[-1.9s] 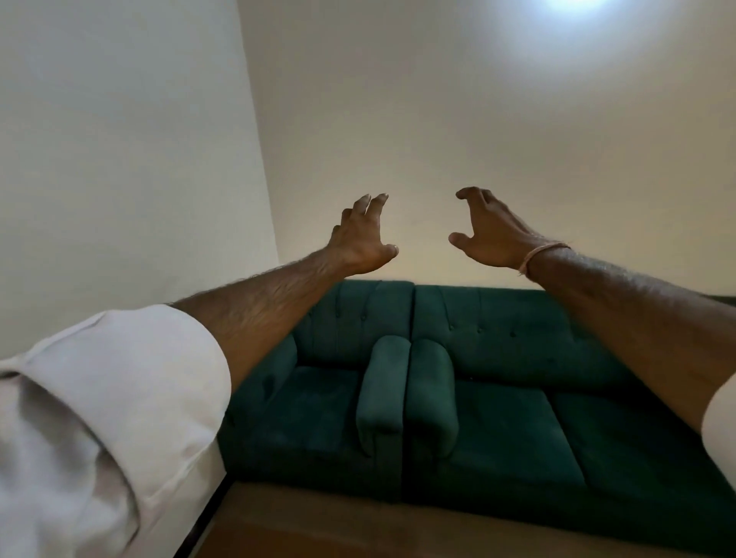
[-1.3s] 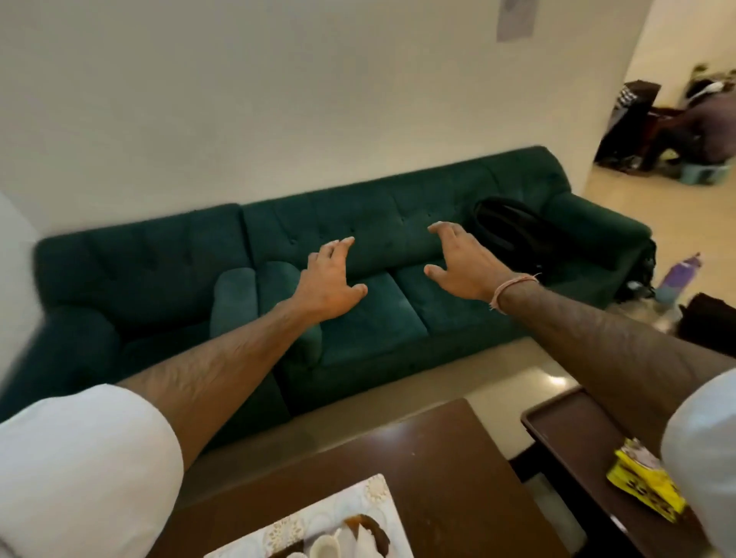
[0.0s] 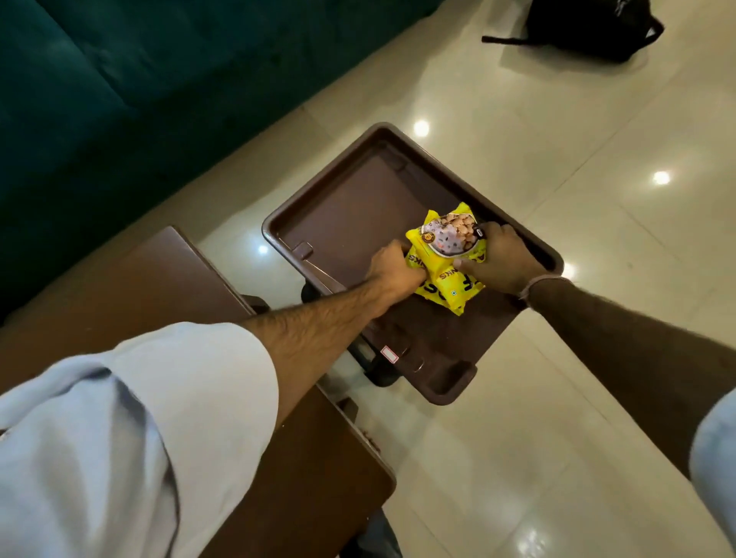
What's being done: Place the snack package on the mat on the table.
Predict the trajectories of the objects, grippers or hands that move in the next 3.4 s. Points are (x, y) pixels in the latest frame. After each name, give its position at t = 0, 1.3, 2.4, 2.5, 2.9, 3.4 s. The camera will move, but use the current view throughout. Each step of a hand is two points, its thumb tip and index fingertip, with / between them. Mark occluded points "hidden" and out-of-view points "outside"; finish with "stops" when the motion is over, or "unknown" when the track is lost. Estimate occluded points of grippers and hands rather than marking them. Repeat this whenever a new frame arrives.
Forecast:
yellow Zoff snack packet: (444, 286) hidden hidden hidden outside outside
yellow Zoff snack packet: (450, 239) hidden hidden hidden outside outside
left hand: (426, 273)/(410, 253) outside unknown
right hand: (454, 265)/(480, 233) outside unknown

